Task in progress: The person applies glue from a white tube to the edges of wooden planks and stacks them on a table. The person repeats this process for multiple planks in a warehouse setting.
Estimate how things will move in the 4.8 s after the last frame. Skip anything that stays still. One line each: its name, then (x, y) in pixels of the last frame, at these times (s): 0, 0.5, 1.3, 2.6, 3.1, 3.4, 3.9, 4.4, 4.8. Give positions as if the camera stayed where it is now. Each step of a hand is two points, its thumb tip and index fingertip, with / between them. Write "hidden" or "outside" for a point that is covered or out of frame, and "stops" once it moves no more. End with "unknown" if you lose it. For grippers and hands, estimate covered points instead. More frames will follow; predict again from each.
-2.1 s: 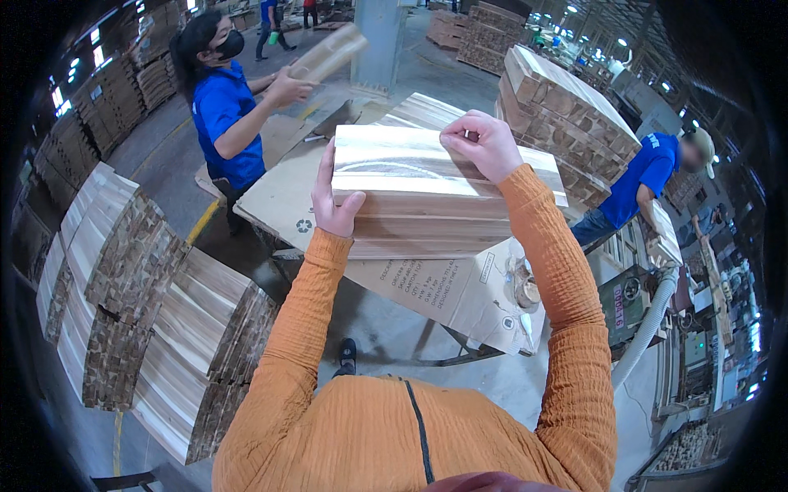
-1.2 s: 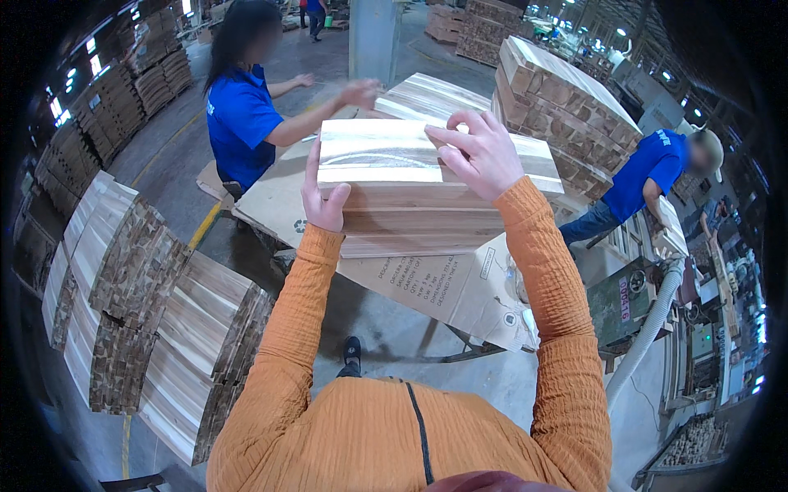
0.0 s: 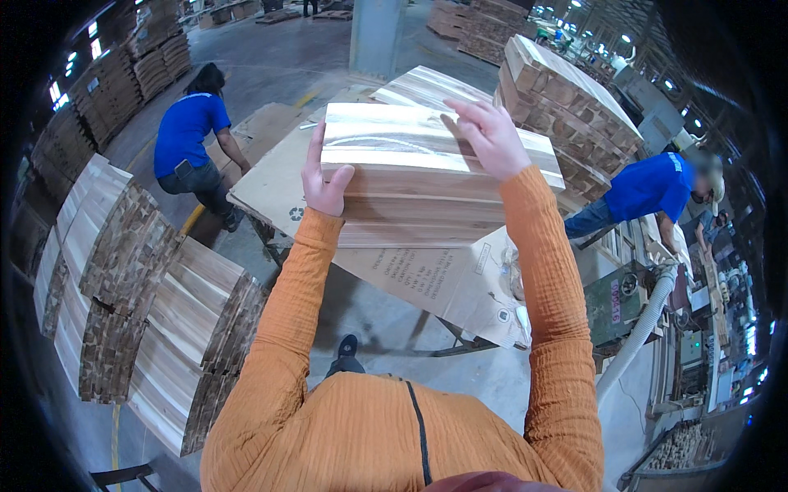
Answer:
white glue tube: (523, 317) hidden hidden (535, 324) (577, 328) (618, 218) (501, 100) (487, 107) (487, 105)
left hand: (346, 165)/(326, 120) (345, 164)/(324, 120) (321, 143)/(314, 121) (319, 137)/(320, 122) (332, 135)/(321, 114) (339, 146)/(322, 114) (346, 160)/(330, 116) stops
right hand: (461, 121)/(449, 104) (455, 130)/(444, 112) (563, 205)/(552, 204) (527, 307)/(527, 315) (580, 326)/(576, 321) (613, 224)/(609, 211) (501, 86)/(500, 86) (492, 88)/(492, 87) (492, 87)/(493, 87)

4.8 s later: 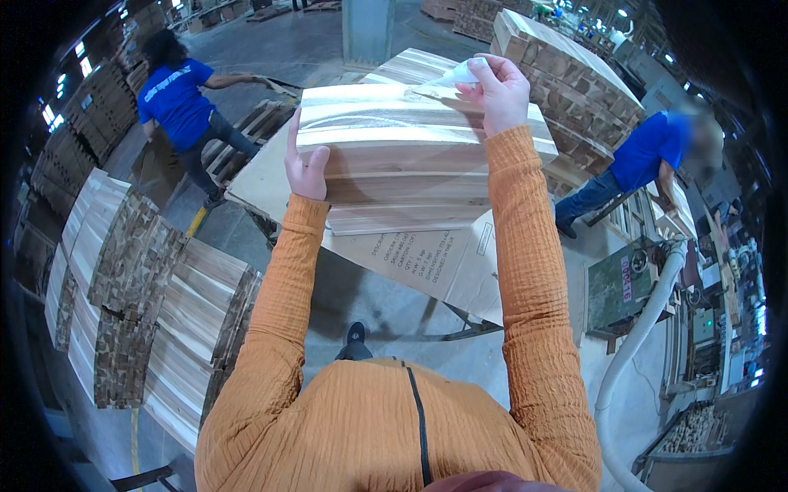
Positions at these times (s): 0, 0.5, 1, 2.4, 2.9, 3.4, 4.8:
white glue tube: (458, 75) (458, 76) (458, 76) (456, 76) (460, 76) (524, 61) (539, 231)
right hand: (472, 59)/(473, 59) (471, 60)/(473, 59) (470, 61)/(472, 60) (469, 60)/(471, 61) (473, 60)/(474, 60) (539, 65)/(530, 64) (537, 231)/(548, 227)

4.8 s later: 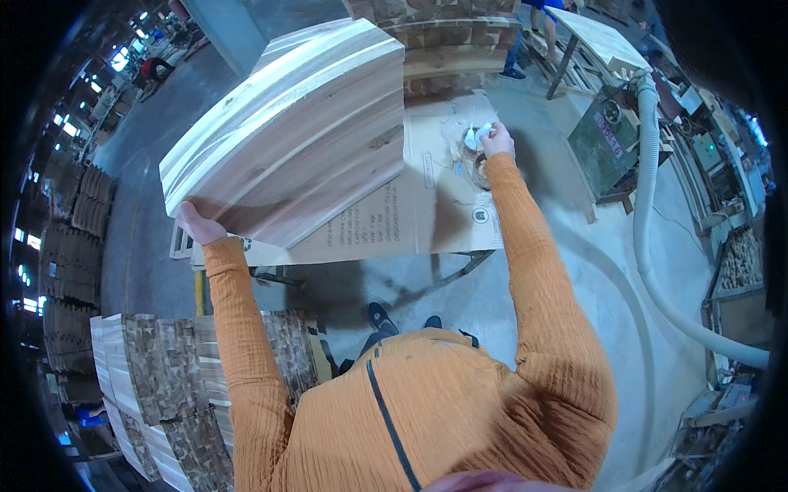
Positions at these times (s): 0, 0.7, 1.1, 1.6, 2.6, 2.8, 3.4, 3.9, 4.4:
bundle of wooden planks: (295, 138) (296, 131) (294, 140) (270, 151) (251, 156) (247, 156) (249, 158) stops
left hand: (178, 202)/(183, 192) (181, 195)/(187, 180) (198, 184)/(184, 167) (205, 183)/(178, 166) (222, 171)/(186, 158) (221, 173)/(186, 157) unknown
right hand: (481, 135)/(492, 125) (487, 177)/(489, 167) (491, 177)/(493, 175) (425, 55)/(431, 54) (209, 186)/(204, 154) (205, 197)/(201, 159) (201, 212)/(189, 179) (195, 213)/(184, 177) (203, 231)/(189, 194)

